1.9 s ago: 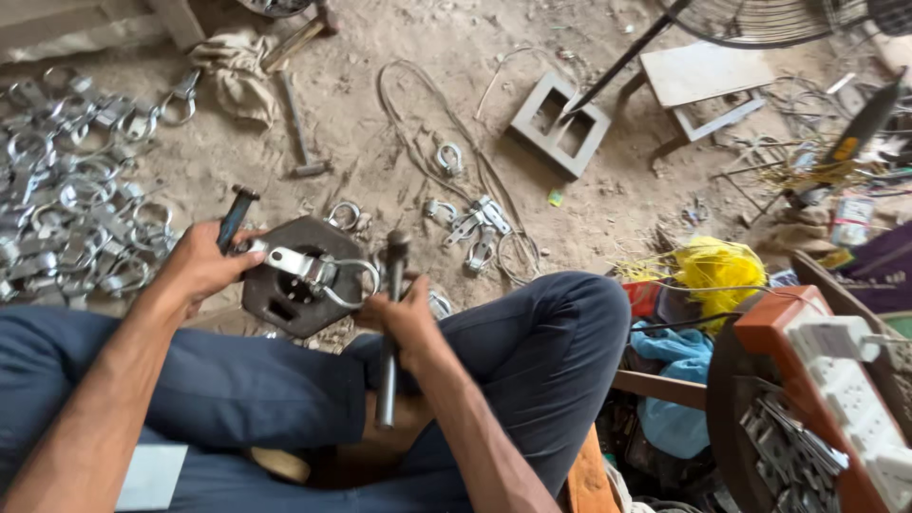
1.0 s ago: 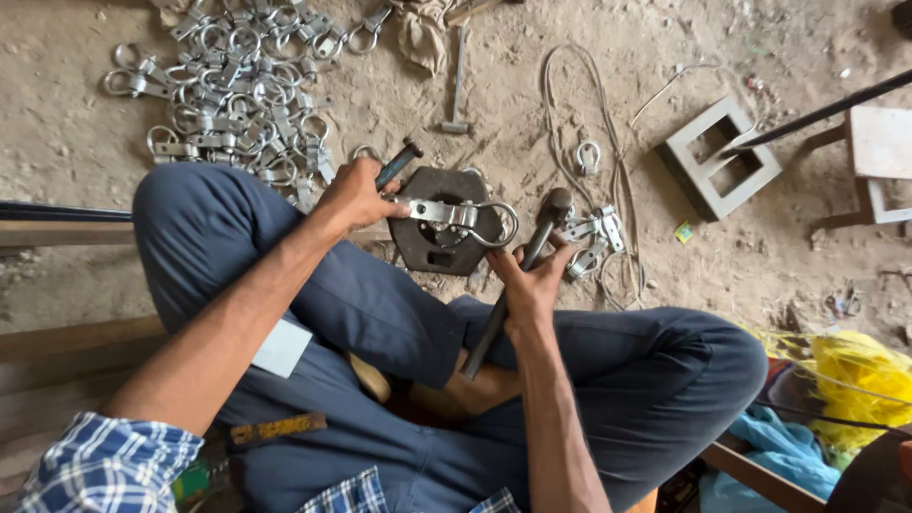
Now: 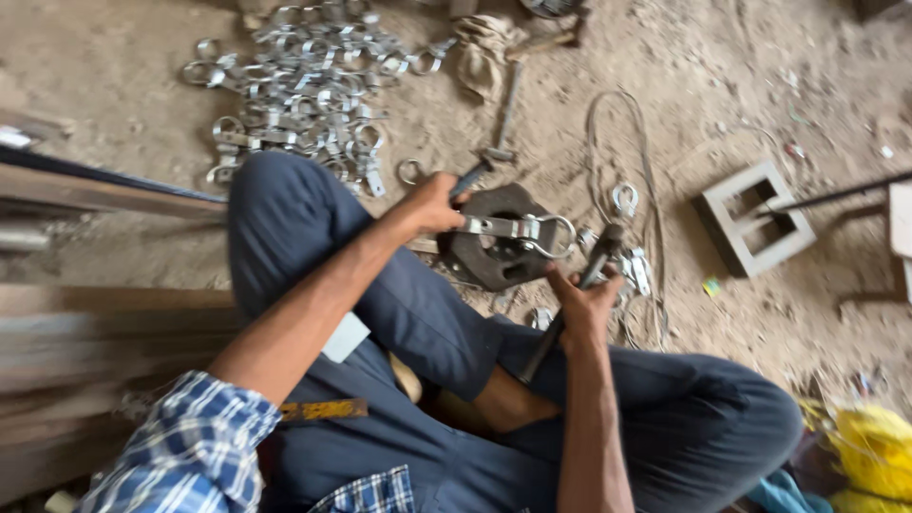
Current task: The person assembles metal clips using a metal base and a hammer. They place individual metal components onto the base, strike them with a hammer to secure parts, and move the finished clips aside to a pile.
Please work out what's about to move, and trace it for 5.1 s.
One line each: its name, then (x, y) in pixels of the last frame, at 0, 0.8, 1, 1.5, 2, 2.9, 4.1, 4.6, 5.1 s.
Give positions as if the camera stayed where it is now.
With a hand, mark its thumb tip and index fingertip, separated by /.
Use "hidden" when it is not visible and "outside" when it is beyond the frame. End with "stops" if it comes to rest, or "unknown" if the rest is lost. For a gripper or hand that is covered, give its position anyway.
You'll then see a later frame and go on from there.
metal-handled hammer: (580, 288) (572, 283) (572, 289) (565, 292) (543, 319) (550, 331) (555, 297) (577, 253) (567, 264)
blue steel chisel: (469, 180) (451, 176) (447, 177) (462, 190) (439, 171) (453, 186) (424, 143) (446, 181) (440, 199)
silver clip with ring: (519, 229) (510, 230) (509, 231) (521, 234) (503, 236) (506, 248) (499, 234) stops
left hand: (460, 218)/(455, 203) (456, 218)/(445, 204) (457, 219)/(445, 202) (470, 238)/(451, 211) (480, 200)/(437, 191) (498, 221)/(452, 218) (430, 143)/(438, 162) (468, 195)/(466, 190) (454, 216)/(454, 200)
right hand: (551, 267)/(596, 260) (538, 268)/(589, 254) (544, 266)/(586, 266) (553, 251)/(559, 270) (525, 260)/(529, 280) (531, 268)/(534, 282) (528, 261)/(541, 284) (557, 231)/(594, 220) (547, 235)/(582, 234)

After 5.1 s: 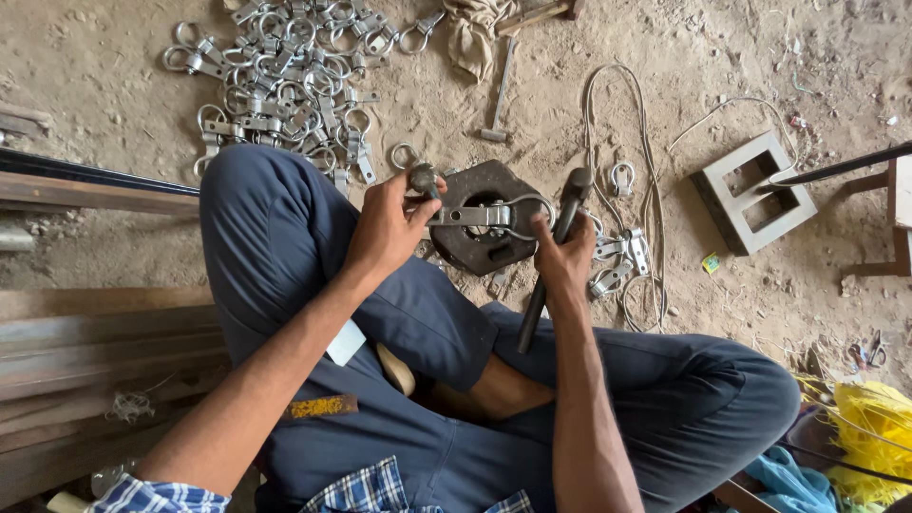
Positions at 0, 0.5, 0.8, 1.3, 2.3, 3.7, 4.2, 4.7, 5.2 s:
metal-handled hammer: (559, 245) (554, 250) (565, 239) (553, 225) (566, 218) (512, 247) (526, 272) (583, 302) (576, 301)
blue steel chisel: (422, 187) (427, 196) (425, 212) (425, 203) (432, 191) (458, 203) (454, 206) (408, 199) (385, 219)
left hand: (438, 203)/(436, 186) (447, 210)/(442, 193) (444, 220)/(443, 201) (441, 220)/(441, 203) (450, 206)/(443, 194) (466, 214)/(453, 204) (466, 212)/(453, 199) (430, 216)/(421, 205) (405, 227)/(397, 216)
right hand: (536, 217)/(573, 214) (534, 222)/(571, 223) (552, 207)/(574, 206) (533, 198)/(571, 198) (538, 191)/(577, 189) (490, 272)/(499, 262) (514, 306)/(518, 290) (574, 289)/(560, 296) (572, 292)/(553, 295)

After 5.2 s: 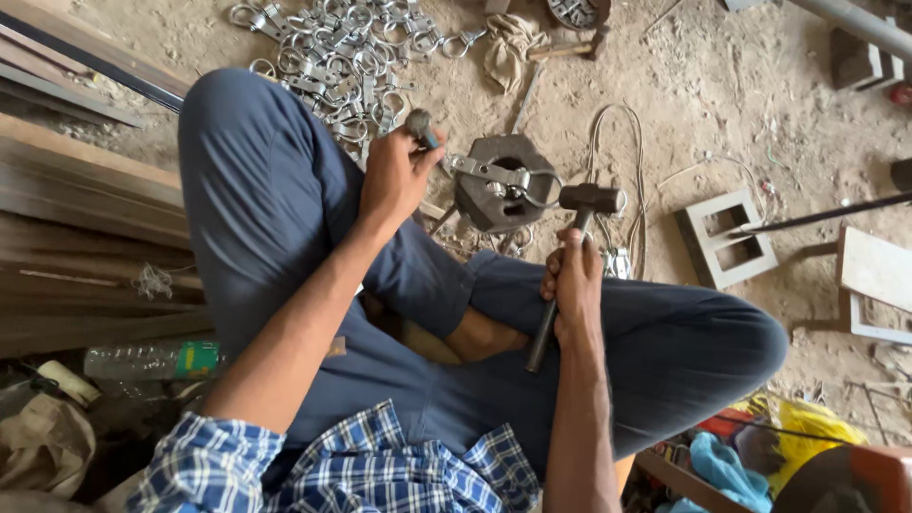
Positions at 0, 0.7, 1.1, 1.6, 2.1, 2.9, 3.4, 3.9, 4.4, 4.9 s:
metal-handled hammer: (573, 256) (487, 302) (495, 318) (496, 338) stops
blue steel chisel: (429, 140) (439, 88) (435, 75) (432, 99) (432, 98) (470, 106) (442, 120) (460, 130) (453, 137) (451, 133)
small grey square plate: (364, 269) (364, 269) (364, 269) (362, 280) (339, 327) (311, 366) stops
left hand: (444, 150)/(439, 140) (461, 111)/(466, 102) (452, 93)/(452, 87) (448, 115)/(444, 106) (448, 113)/(444, 107) (507, 120)/(468, 127) (479, 110)/(466, 122) (498, 140)/(464, 153) (500, 140)/(446, 150) (487, 132)/(432, 136)
right hand: (574, 235)/(556, 240) (476, 307)/(488, 285) (489, 318)/(501, 292) (382, 271)/(365, 242) (372, 312)/(359, 276) (579, 147)/(619, 135) (540, 178)/(537, 189) (537, 170)/(533, 188) (543, 166)/(541, 179) (528, 168)/(566, 129)

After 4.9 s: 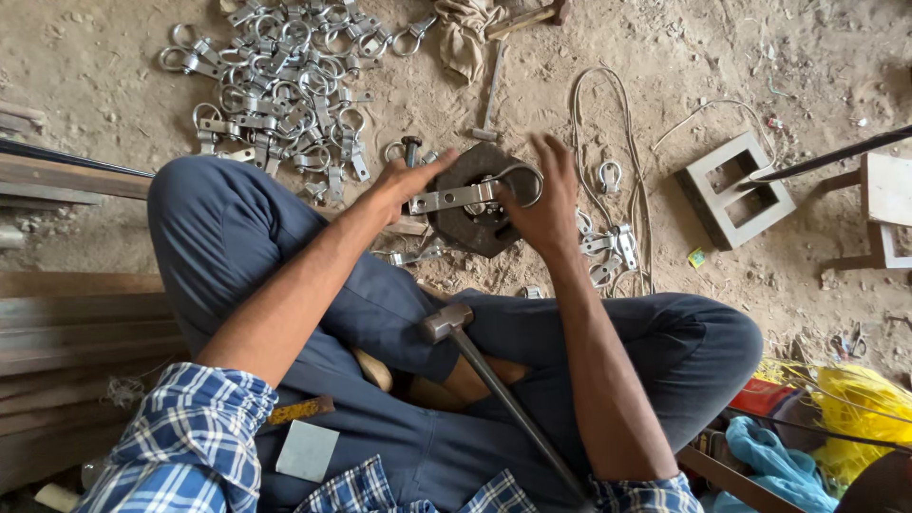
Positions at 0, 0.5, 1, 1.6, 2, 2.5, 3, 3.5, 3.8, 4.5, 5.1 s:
blue steel chisel: (412, 160) (411, 142) (427, 164) (433, 176) (423, 180) (426, 169) (422, 172) (421, 189) (416, 187) (434, 170) (415, 168)
silver clip with ring: (475, 194) (478, 189) (473, 195) (479, 194) (473, 196) (490, 206) (490, 206) (491, 204) (490, 206) (541, 212) (525, 195)
left hand: (447, 154)/(394, 163) (419, 151)/(423, 149) (442, 180)/(445, 165) (452, 186)/(450, 167) (442, 194)/(443, 177) (441, 178)/(439, 178) (434, 180)/(432, 190) (435, 197)/(427, 206) (431, 188)/(419, 197) (455, 198)/(438, 169) (440, 192)/(427, 172)
right hand: (495, 190)/(528, 140) (483, 211)/(491, 184) (485, 213)/(489, 185) (480, 213)/(486, 182) (478, 213)/(484, 185) (495, 228)/(528, 207) (500, 233)/(527, 209) (499, 205)/(506, 153) (497, 201)/(488, 185) (588, 231)/(580, 232) (567, 209)/(569, 199)

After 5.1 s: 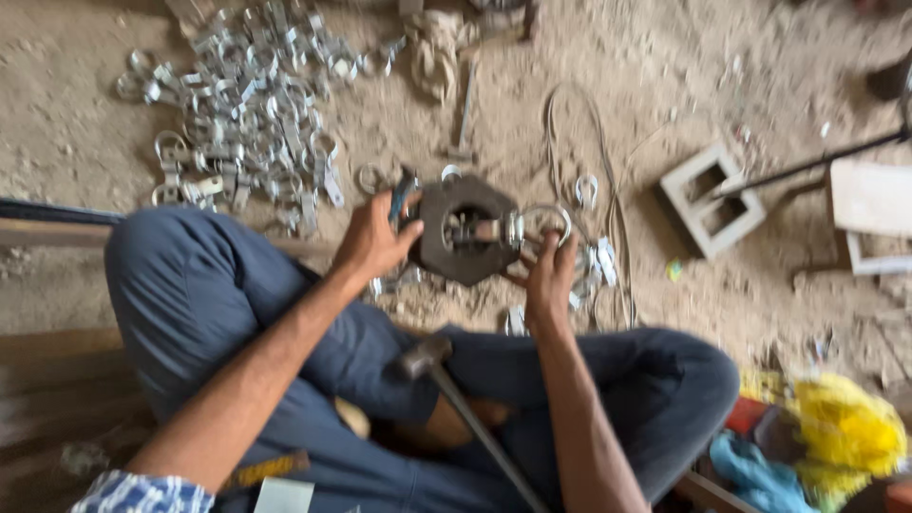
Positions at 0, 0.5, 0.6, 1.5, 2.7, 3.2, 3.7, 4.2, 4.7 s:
blue steel chisel: (399, 202) (386, 195) (393, 199) (415, 212) (419, 209) (407, 211) (421, 211) (419, 208) (417, 205)
silver clip with ring: (513, 228) (514, 229) (514, 225) (500, 247) (426, 259) (470, 227) (469, 244) (462, 243) (511, 202)
left hand: (426, 226)/(412, 205) (426, 218)/(414, 200) (431, 222)/(420, 203) (445, 245)/(418, 221) (435, 232)/(413, 221) (421, 236)/(399, 221) (429, 237)/(405, 226) (426, 231)/(411, 217) (437, 225)/(413, 225)
right hand: (556, 238)/(558, 227) (564, 228)/(555, 221) (563, 225)/(556, 217) (555, 245)/(549, 238) (544, 293)/(562, 207) (671, 263)/(685, 165) (556, 267)/(541, 174) (658, 132)/(641, 110) (504, 257)/(510, 263)

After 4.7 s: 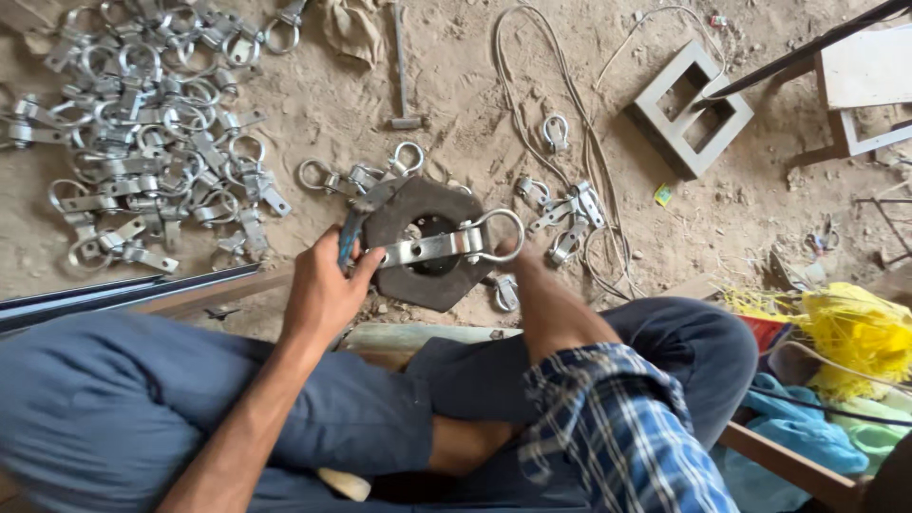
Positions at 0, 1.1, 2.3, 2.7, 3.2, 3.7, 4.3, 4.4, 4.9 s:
metal-handled hammer: hidden (533, 287) (504, 304) (531, 300) (533, 261) (513, 259) (498, 257) (495, 258) (485, 270)
blue steel chisel: (351, 232) (363, 241) (326, 228) (340, 260) (352, 263) (336, 258) (333, 240) (321, 233) (327, 241)
silver clip with ring: (456, 244) (445, 270) (447, 259) (447, 259) (453, 248) (439, 259) (431, 256) (422, 255) (419, 258)
left hand: (380, 251)/(352, 257) (394, 264)/(362, 249) (339, 226)/(345, 235) (369, 269)/(366, 250) (376, 274)/(374, 261) (353, 271)/(347, 261) (370, 261)/(347, 256) (358, 256)/(332, 253) (365, 249)/(333, 253)
right hand: (470, 238)/(477, 242) (538, 273)/(552, 285) (480, 311)/(480, 288) (507, 297)/(505, 293) (498, 251)/(524, 254) (477, 251)/(501, 252) (454, 259)/(477, 246) (451, 270)/(479, 248) (455, 272)/(467, 267)

